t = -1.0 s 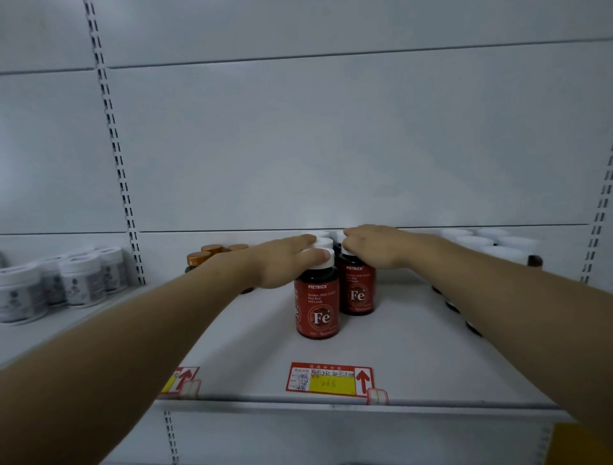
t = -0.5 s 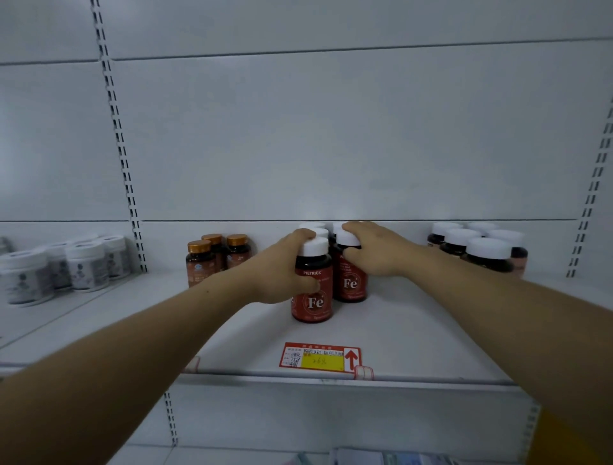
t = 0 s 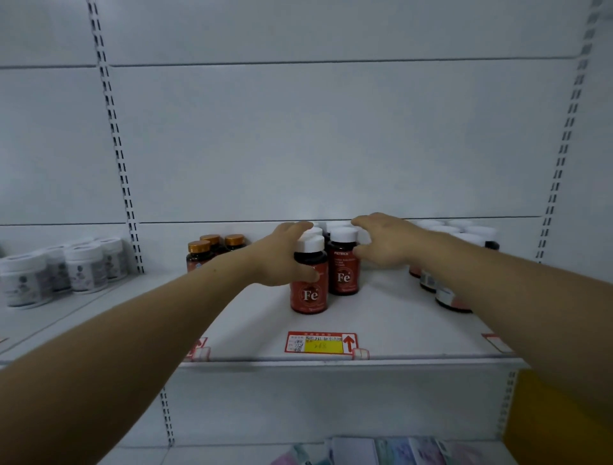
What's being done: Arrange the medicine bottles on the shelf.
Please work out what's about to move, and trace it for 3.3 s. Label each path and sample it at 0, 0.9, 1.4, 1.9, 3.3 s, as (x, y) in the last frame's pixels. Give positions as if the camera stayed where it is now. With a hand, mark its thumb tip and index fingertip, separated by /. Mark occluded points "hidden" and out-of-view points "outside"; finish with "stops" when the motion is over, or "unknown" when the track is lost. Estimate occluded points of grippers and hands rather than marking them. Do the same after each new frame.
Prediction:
left hand: (315, 274)/(312, 221) (451, 268)/(432, 227) (476, 275)/(460, 230) (476, 277)/(448, 229) (457, 220)/(454, 229)
right hand: (350, 247)/(350, 216) (477, 223)/(471, 214) (476, 253)/(469, 225) (472, 254)/(466, 226) (472, 225)/(479, 237)

